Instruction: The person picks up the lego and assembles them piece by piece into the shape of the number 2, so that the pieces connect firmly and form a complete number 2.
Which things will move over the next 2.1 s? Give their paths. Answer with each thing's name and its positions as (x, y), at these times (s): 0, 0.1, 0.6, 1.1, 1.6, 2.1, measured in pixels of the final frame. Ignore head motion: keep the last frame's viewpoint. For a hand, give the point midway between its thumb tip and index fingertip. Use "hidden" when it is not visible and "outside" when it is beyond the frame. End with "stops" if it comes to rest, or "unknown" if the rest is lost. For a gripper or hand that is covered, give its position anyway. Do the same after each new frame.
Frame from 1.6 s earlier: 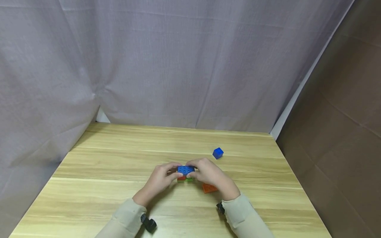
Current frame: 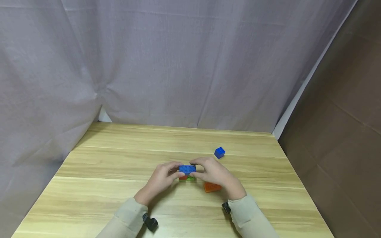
right hand: (196, 168) (196, 168) (197, 165) (200, 161) (206, 156) (218, 147)

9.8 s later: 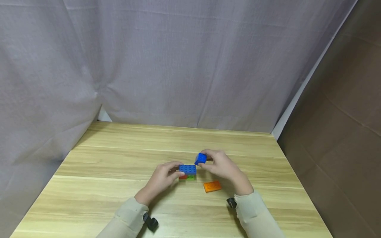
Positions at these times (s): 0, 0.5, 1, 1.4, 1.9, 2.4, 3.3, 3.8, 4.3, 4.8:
small blue square lego brick: (201, 159) (197, 162) (196, 163) (194, 164) stops
right hand: (205, 160) (201, 164) (200, 165) (198, 166) stops

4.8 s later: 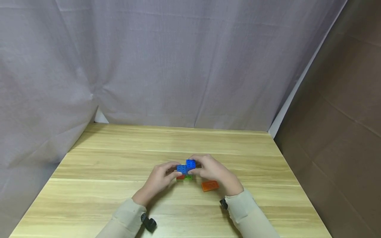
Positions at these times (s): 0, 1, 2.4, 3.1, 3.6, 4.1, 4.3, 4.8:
right hand: (193, 167) (194, 167) (194, 167) (204, 164) (210, 177) (212, 179) (213, 178) (215, 181)

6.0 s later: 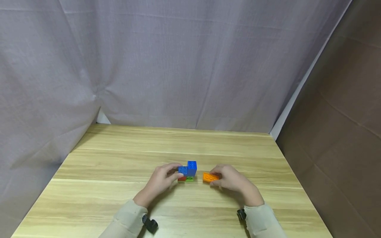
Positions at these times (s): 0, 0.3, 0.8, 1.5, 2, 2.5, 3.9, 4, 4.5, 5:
flat orange lego plate: (211, 178) (210, 175) (207, 169) (204, 160) (196, 162) (192, 162) (187, 162) (189, 162) (187, 162) (193, 159)
right hand: (215, 179) (215, 176) (212, 171) (208, 162) (201, 162) (197, 163) (192, 163) (194, 163) (192, 163) (195, 160)

